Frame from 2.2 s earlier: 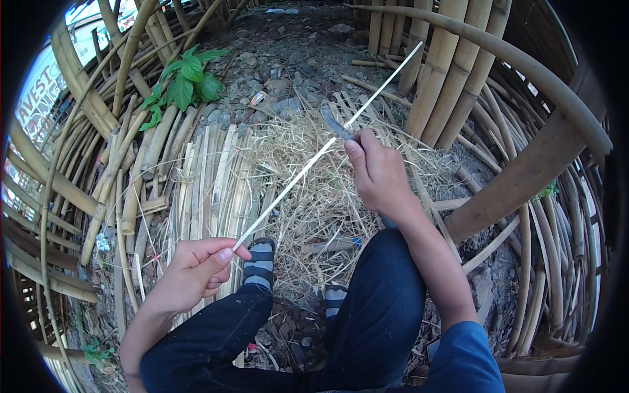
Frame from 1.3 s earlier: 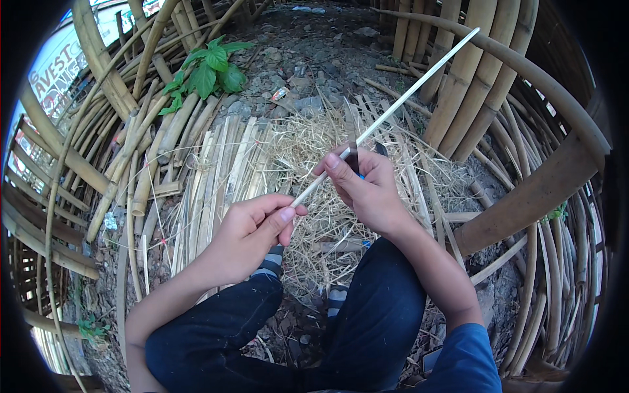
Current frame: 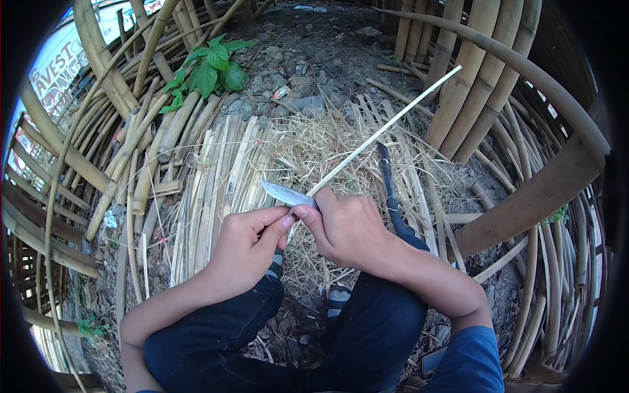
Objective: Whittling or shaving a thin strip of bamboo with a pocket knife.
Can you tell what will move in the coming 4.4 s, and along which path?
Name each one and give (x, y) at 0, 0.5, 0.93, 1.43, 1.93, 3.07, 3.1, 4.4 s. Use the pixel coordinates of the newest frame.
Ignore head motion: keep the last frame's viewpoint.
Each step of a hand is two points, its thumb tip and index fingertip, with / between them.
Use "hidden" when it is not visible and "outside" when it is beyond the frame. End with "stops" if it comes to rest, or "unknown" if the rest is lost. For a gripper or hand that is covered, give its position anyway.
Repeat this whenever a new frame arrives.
thin pale bamboo strip: (370, 141) (361, 138) (347, 137) (370, 137) (349, 135) (346, 139) (346, 140) (330, 146)
small knife with blue handle: (313, 203) (321, 194) (339, 179) (301, 218) (336, 169) (322, 187) (322, 187) (357, 162)
left hand: (288, 220)/(296, 221) (283, 219)/(291, 214) (272, 217)/(280, 210) (282, 228)/(287, 221) (272, 222)/(277, 210) (265, 221)/(270, 214) (264, 222)/(270, 214) (252, 222)/(258, 218)
right hand: (301, 209)/(327, 210) (314, 188)/(345, 192) (333, 184)/(348, 192) (299, 220)/(307, 243) (335, 173)/(337, 197) (327, 185)/(330, 210) (327, 185)/(331, 209) (354, 164)/(355, 191)

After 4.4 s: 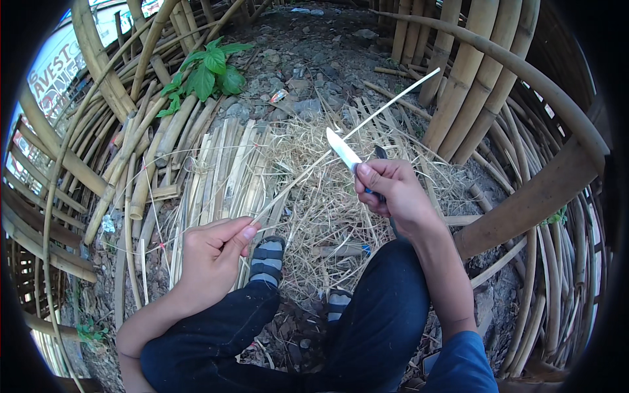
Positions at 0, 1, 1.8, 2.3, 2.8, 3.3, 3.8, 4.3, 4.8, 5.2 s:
thin pale bamboo strip: (330, 151) (345, 157) (356, 164) (332, 161) (351, 163) (334, 161) (353, 164) (350, 164) (340, 163) (330, 171)
small knife with blue handle: (358, 168) (343, 179) (324, 202) (369, 172) (323, 203) (365, 176) (312, 208) (320, 204) (344, 196) (363, 184)
left hand: (252, 229)/(259, 225) (261, 233)/(266, 223) (263, 233)/(269, 222) (235, 235)/(240, 227) (255, 237)/(260, 228) (233, 237)/(237, 231) (254, 236)/(261, 231) (249, 238)/(255, 231) (242, 238)/(246, 230) (237, 240)/(240, 235)
right hand: (355, 170)/(356, 197) (340, 181)/(344, 206) (327, 198)/(332, 222) (370, 171)/(373, 197) (323, 202)/(330, 227) (371, 171)/(373, 196) (316, 205)/(326, 230) (322, 202)/(327, 224) (345, 191)/(347, 211) (365, 179)/(366, 202)

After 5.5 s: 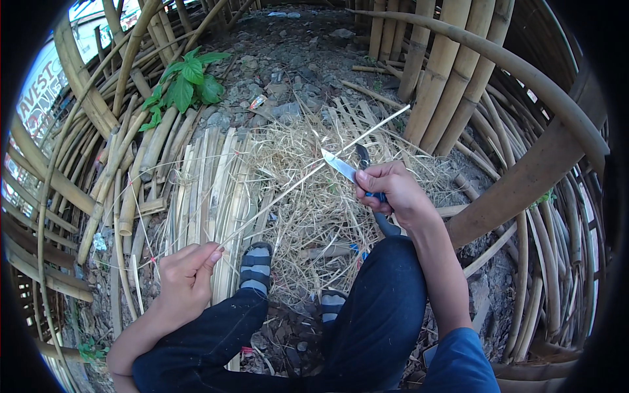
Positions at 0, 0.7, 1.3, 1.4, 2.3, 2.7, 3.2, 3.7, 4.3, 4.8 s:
thin pale bamboo strip: (307, 177) (324, 196) (290, 199) (306, 189) (284, 191) (280, 204) (275, 209) (239, 186) (289, 188) (279, 189)
small knife with blue handle: (356, 177) (407, 151) (317, 195) (294, 224) (325, 188) (360, 170) (366, 169) (399, 165) (311, 188) (363, 138)
left hand: (213, 254)/(218, 249) (218, 261)/(222, 258) (264, 229)/(270, 223) (267, 231)/(273, 225) (250, 233)/(254, 225) (232, 246)/(238, 242) (226, 252)/(231, 248) (196, 244)/(205, 245) (244, 240)/(254, 239) (234, 246)/(244, 248)
right hand: (355, 174)/(358, 194) (392, 139)/(386, 154) (325, 184)/(322, 210) (300, 214)/(307, 242) (326, 190)/(334, 216) (365, 166)/(368, 190) (373, 163)/(375, 187) (397, 158)/(393, 182) (292, 194)/(325, 198) (352, 144)/(368, 163)

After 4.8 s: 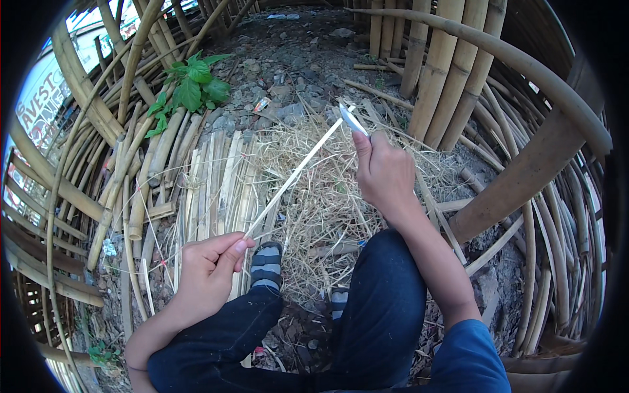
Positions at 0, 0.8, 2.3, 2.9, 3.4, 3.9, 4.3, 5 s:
thin pale bamboo strip: (285, 187) (293, 190) (276, 180) (299, 200) (292, 208) (262, 196) (288, 201) (281, 198)
small knife with blue handle: (365, 135) (315, 185) (349, 162) (350, 170) (372, 154) (398, 147) (340, 176) (390, 137)
left hand: (242, 244)/(253, 245) (253, 240)/(262, 249) (232, 241)/(241, 256) (245, 255)/(247, 278) (237, 259)/(240, 281) (207, 256)/(213, 274) (227, 249)/(229, 260) (209, 250)/(211, 260)
right hand: (354, 141)/(370, 159) (300, 196)/(331, 195) (345, 163)/(362, 175) (336, 176)/(359, 180) (361, 160)/(380, 169) (398, 144)/(404, 163) (335, 178)/(355, 187) (380, 151)/(395, 165)

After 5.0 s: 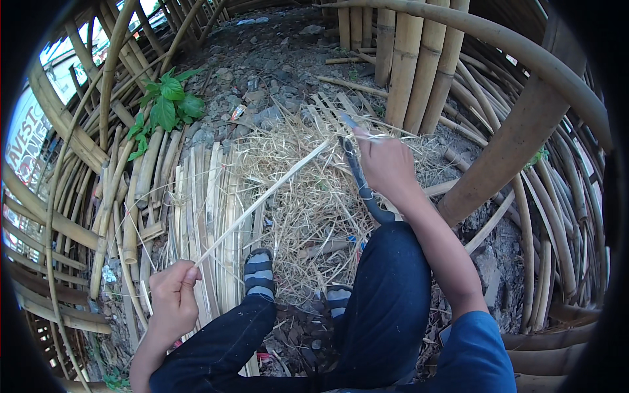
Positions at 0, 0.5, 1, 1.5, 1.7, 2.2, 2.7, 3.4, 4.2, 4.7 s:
thin pale bamboo strip: (254, 207) (247, 198) (271, 219) (273, 192) (286, 211) (270, 160) (270, 151) (258, 124) (322, 191) (335, 213)
small knife with blue handle: (358, 130) (369, 143) (394, 136) (284, 216) (263, 268) (252, 245) (299, 196) (296, 237) (385, 254) (347, 248)
left hand: (192, 267)/(195, 276) (205, 254)/(211, 267) (230, 258)/(237, 264) (228, 249)/(238, 254) (239, 261)/(248, 263) (219, 246)/(227, 249) (194, 249)/(198, 260) (178, 245)/(184, 252) (217, 348)/(213, 337) (263, 319)/(270, 329)
right hand: (348, 147)/(368, 158) (347, 135)/(342, 149) (376, 114)/(364, 131) (283, 213)/(290, 234) (262, 266)/(270, 285) (258, 245)/(265, 266) (298, 207)/(293, 217) (308, 241)/(302, 250) (384, 258)/(374, 285) (345, 247)/(345, 277)

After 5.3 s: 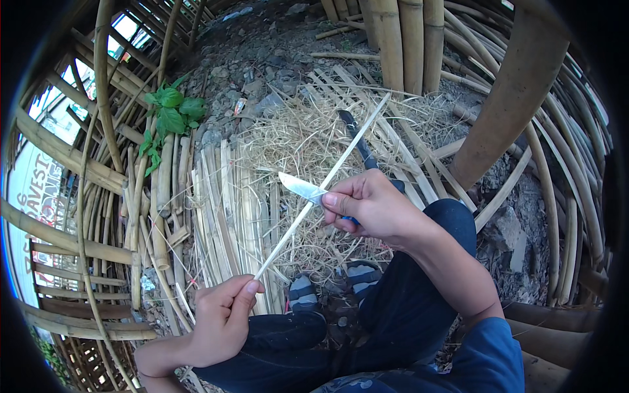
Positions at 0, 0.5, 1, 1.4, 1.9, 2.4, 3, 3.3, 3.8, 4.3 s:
thin pale bamboo strip: (310, 204) (302, 218) (293, 233) (276, 239) (290, 243) (297, 249) (292, 258) (285, 269) (271, 262) (286, 266)
small knife with blue handle: (323, 198) (324, 208) (325, 210) (315, 219) (297, 253) (297, 256) (317, 226) (325, 219) (354, 195) (351, 203)
left hand: (253, 283)/(261, 290) (245, 291)/(253, 299) (237, 307)/(245, 315) (223, 319)/(232, 330) (243, 321)/(253, 333) (245, 319)/(253, 331) (235, 327)/(244, 340) (225, 341)/(235, 354) (215, 348)/(225, 358) (240, 330)/(250, 341)
right hand: (319, 204)/(324, 226) (321, 210)/(327, 232) (325, 207)/(330, 225) (317, 216)/(323, 233) (296, 254)/(304, 271) (296, 257)/(304, 273) (317, 227)/(322, 242) (328, 210)/(333, 228) (371, 161)/(346, 187) (335, 193)/(337, 204)

